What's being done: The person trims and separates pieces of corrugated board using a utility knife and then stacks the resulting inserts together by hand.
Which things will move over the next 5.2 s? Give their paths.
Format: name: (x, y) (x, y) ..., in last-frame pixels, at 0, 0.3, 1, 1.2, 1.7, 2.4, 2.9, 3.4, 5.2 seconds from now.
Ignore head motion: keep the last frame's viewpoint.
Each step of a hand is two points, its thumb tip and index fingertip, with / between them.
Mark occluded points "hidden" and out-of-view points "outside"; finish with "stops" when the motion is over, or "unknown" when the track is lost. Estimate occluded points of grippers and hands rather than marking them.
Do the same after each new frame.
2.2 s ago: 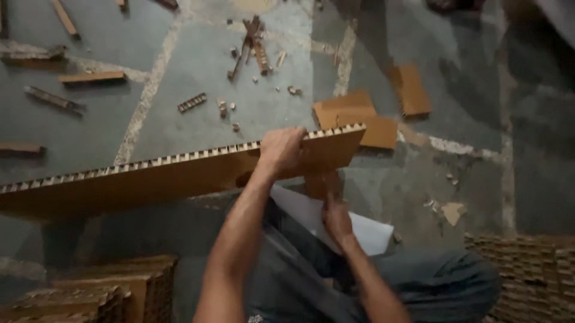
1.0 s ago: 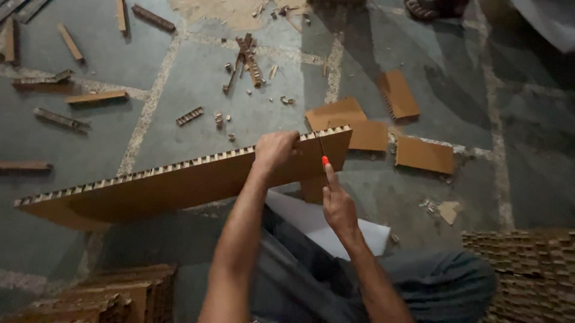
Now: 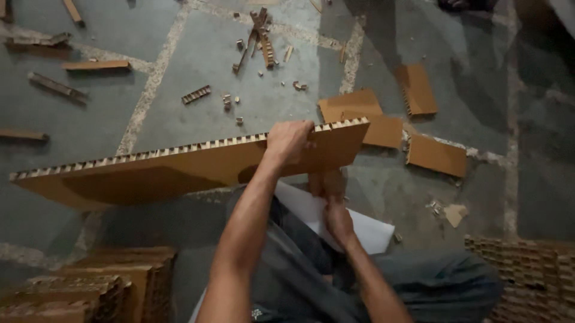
orange utility knife: (325, 199) (338, 187) (351, 195) (367, 192) (335, 160) (331, 151) (325, 201) (368, 191) (326, 180)
long honeycomb cardboard strip: (193, 168) (172, 171) (201, 173) (215, 168) (216, 165) (215, 164) (201, 172) (197, 176) (228, 153)
small cardboard insert: hidden (360, 146) (418, 126) stops
left hand: (314, 144)/(307, 133) (313, 147)/(306, 136) (289, 148)/(284, 142) (306, 151)/(302, 142) (304, 144)/(301, 135) (304, 145)/(302, 133) (303, 148)/(299, 136) (268, 156)/(262, 147) (301, 125)/(303, 119)
right hand: (327, 206)/(330, 187) (337, 198)/(340, 178) (346, 206)/(354, 186) (357, 205)/(375, 187) (332, 185)/(339, 159) (330, 178)/(336, 151) (325, 206)/(326, 196) (363, 205)/(376, 182) (323, 179)/(321, 182)

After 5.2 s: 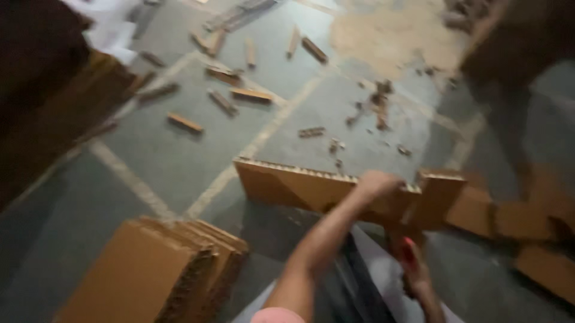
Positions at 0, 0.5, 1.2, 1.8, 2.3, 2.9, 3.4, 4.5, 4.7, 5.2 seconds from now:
orange utility knife: (409, 251) (416, 262) (450, 258) (431, 235) (432, 224) (405, 266) (433, 267) (435, 229) (433, 228) (409, 275)
long honeycomb cardboard strip: (325, 191) (322, 194) (359, 197) (353, 207) (355, 207) (331, 197) (335, 201) (379, 208) (379, 210) (364, 207)
small cardboard insert: (436, 199) (527, 154) stops
small cardboard insert: hidden hidden hidden hidden hidden (446, 211) (539, 287) stops
left hand: (400, 188)/(402, 183) (387, 199)/(394, 182) (385, 197)/(382, 189) (395, 209)/(392, 196) (395, 209)/(395, 199) (388, 197)/(387, 187) (379, 203)/(385, 180) (403, 211)/(404, 199) stops
right hand: (406, 249)/(403, 251) (408, 268)/(420, 240) (437, 266)/(454, 257) (422, 259)/(439, 236) (423, 250)/(437, 223) (400, 276)/(401, 271) (425, 278)/(439, 260) (424, 256)/(441, 232) (423, 255)/(439, 230) (409, 281)/(417, 251)

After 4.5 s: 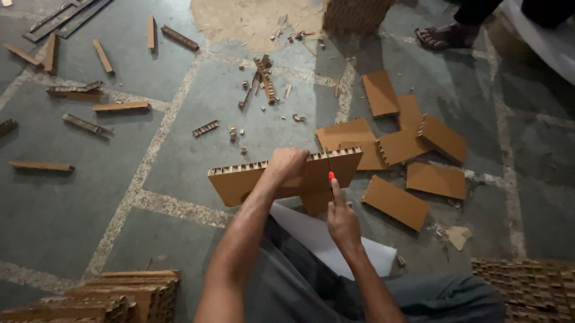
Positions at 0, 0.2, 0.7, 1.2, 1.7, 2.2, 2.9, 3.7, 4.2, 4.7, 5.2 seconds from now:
orange utility knife: (332, 178) (330, 177) (327, 224) (371, 201) (370, 196) (328, 182) (322, 186) (363, 201) (363, 195) (333, 179) (330, 190)
long honeycomb cardboard strip: (284, 177) (284, 178) (270, 181) (269, 185) (299, 176) (298, 174) (297, 174) (322, 169) stops
small cardboard insert: hidden hidden (343, 168) (401, 131) stops
left hand: (304, 172)/(302, 160) (303, 171)/(302, 162) (301, 170)/(301, 160) (309, 181)/(306, 166) (304, 171)/(307, 161) (308, 166)/(304, 160) (306, 165)/(303, 161) (332, 164)/(328, 154) (303, 165)/(301, 158) stops
right hand: (330, 204)/(336, 178) (329, 203)/(334, 178) (329, 229)/(327, 201) (361, 213)/(376, 194) (360, 207)/(378, 188) (327, 207)/(334, 181) (321, 208)/(324, 184) (354, 213)/(370, 196) (352, 209)/(369, 189) (330, 204)/(336, 179) (332, 210)/(331, 187)

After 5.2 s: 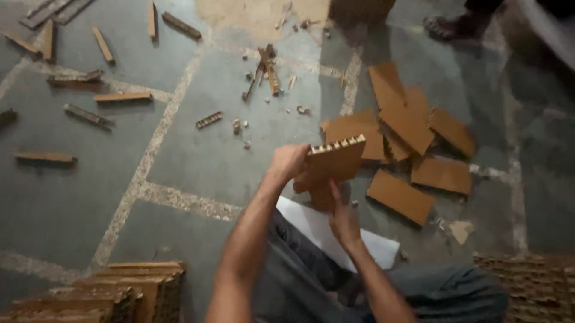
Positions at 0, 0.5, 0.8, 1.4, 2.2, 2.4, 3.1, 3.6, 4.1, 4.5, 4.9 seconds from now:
orange utility knife: (333, 187) (337, 213) (338, 218) (335, 222) (330, 229) stops
long honeycomb cardboard strip: (328, 165) (309, 170) (306, 176) (322, 197) (300, 157) (301, 158) (279, 146) (279, 150) (275, 144) (287, 154) (300, 157)
larger cardboard rectangle: (323, 199) (323, 199) (323, 199) (323, 199) (323, 199) (323, 199) (321, 176) (344, 176) (313, 175) (221, 203) (221, 203)
small cardboard insert: hidden (359, 143) (359, 143) (359, 143) (355, 148) (340, 138) (311, 131) (311, 131) (311, 131) (311, 131) (335, 134)
left hand: (309, 164)/(306, 154) (299, 169)/(297, 150) (288, 170)/(279, 160) (319, 194)/(317, 185) (299, 161)/(296, 160) (298, 159)/(296, 162) (276, 149)/(270, 148) (274, 152)/(270, 155) (281, 154)/(277, 157) (284, 156)/(281, 158) (295, 157)/(290, 156)
right hand: (335, 206)/(335, 183) (338, 227)/(340, 209) (342, 231)/(346, 224) (336, 223)/(346, 210) (346, 159)/(379, 149) (335, 161)/(366, 146) (332, 170)/(348, 163) (349, 172)/(356, 168) (333, 179)/(333, 171) (314, 184)/(317, 173) (337, 160)/(357, 156)

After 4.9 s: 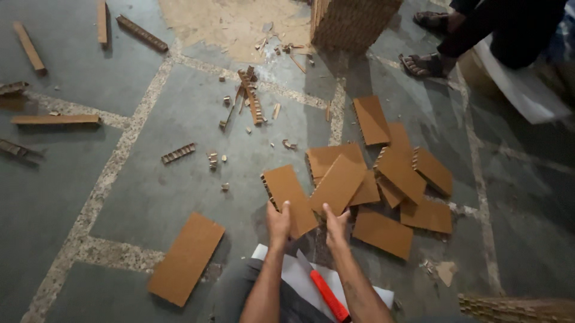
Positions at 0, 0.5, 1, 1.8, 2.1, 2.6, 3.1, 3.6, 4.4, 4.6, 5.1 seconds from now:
long honeycomb cardboard strip: (289, 199) (297, 202) (292, 197) (290, 182) (285, 183) (286, 174) (287, 174) (289, 176) (289, 175) (289, 176) (292, 179)
small cardboard insert: (366, 189) (366, 189) (366, 189) (366, 189) (366, 189) (366, 189) (366, 189) (366, 189) (366, 189) (366, 189) (344, 208)
small cardboard insert: (390, 192) (390, 192) (390, 192) (390, 192) (390, 192) (390, 192) (390, 192) (394, 195) (378, 210) (383, 216) (361, 215)
small cardboard insert: (383, 232) (383, 232) (383, 232) (378, 227) (378, 231) (402, 201) (364, 213) (417, 182) (389, 218) (398, 225) (371, 221)
small cardboard insert: (401, 174) (401, 174) (401, 174) (401, 174) (401, 174) (393, 172) (364, 205) (408, 188) (384, 213) (390, 219) (364, 217)
small cardboard insert: (338, 186) (337, 231) (339, 217) (317, 186) (312, 188) (313, 165) (315, 163) (313, 166) (297, 172) (295, 174) (297, 177)
left hand: (284, 200)/(277, 197) (294, 201)/(286, 198) (295, 203)/(283, 194) (297, 217)/(284, 183) (288, 210)/(279, 179) (295, 203)/(277, 173) (295, 203)/(276, 173) (296, 205)/(279, 175) (298, 201)/(281, 172) (299, 201)/(281, 172) (300, 202)/(286, 172)
right hand: (326, 204)/(344, 200) (345, 249)/(354, 234) (346, 214)/(362, 202) (378, 232)/(391, 210) (382, 246)/(396, 217) (407, 209)/(411, 192) (365, 223)/(383, 198) (416, 177)/(417, 180) (387, 218)/(385, 218) (396, 225)/(398, 222) (372, 227)/(377, 198)

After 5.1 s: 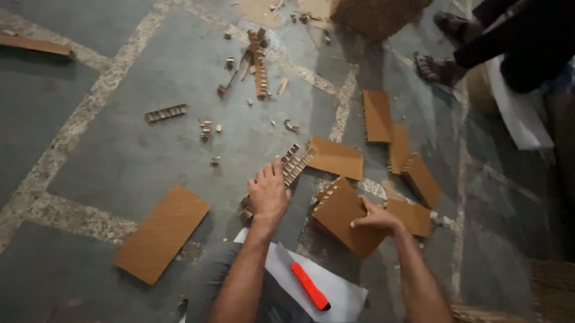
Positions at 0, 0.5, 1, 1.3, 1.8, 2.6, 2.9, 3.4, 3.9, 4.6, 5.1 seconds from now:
long honeycomb cardboard strip: (282, 164) (269, 155) (274, 160) (273, 169) (270, 180) (273, 178) stops
small cardboard insert: (335, 159) (332, 128) (354, 117) (354, 117) (354, 117) (354, 117) (354, 117) (354, 117) (354, 117) (323, 115) (372, 120)
small cardboard insert: (334, 205) (344, 147) hidden hidden hidden hidden hidden hidden hidden hidden hidden
small cardboard insert: (410, 217) (410, 217) (410, 217) (410, 217) (405, 218) (463, 213) (420, 191) (411, 203) (375, 127) (337, 122) (379, 119)
small cardboard insert: (343, 211) (346, 161) hidden hidden hidden hidden hidden hidden hidden hidden hidden
small cardboard insert: (422, 180) (422, 180) (422, 180) (422, 180) (422, 180) (422, 180) (424, 170) (414, 195) (377, 124) (337, 120) (380, 118)
small cardboard insert: (350, 218) (343, 173) (312, 177) (311, 185) (310, 190) (312, 189) (312, 189) (313, 188) stops
small cardboard insert: (347, 214) (347, 166) hidden hidden hidden hidden hidden hidden hidden hidden hidden
small cardboard insert: (297, 168) (283, 156) (288, 170) (289, 179) (287, 183) (289, 182) stops
left hand: (287, 191)/(276, 155) (280, 180)/(261, 148) (298, 178)/(273, 146) (302, 186)/(282, 149) (321, 202)/(308, 164) (323, 202)/(308, 164) (322, 203)/(308, 163) (323, 198)/(307, 160) stops
right hand: (353, 226)/(361, 196) (345, 185)/(368, 146) (313, 182)/(319, 173) (322, 194)/(318, 189) (395, 212)/(407, 218) (446, 216)/(470, 223) (427, 195)/(438, 179) (428, 221)/(429, 200) (374, 136)/(380, 135) (331, 140)/(348, 114) (372, 133)/(392, 130)

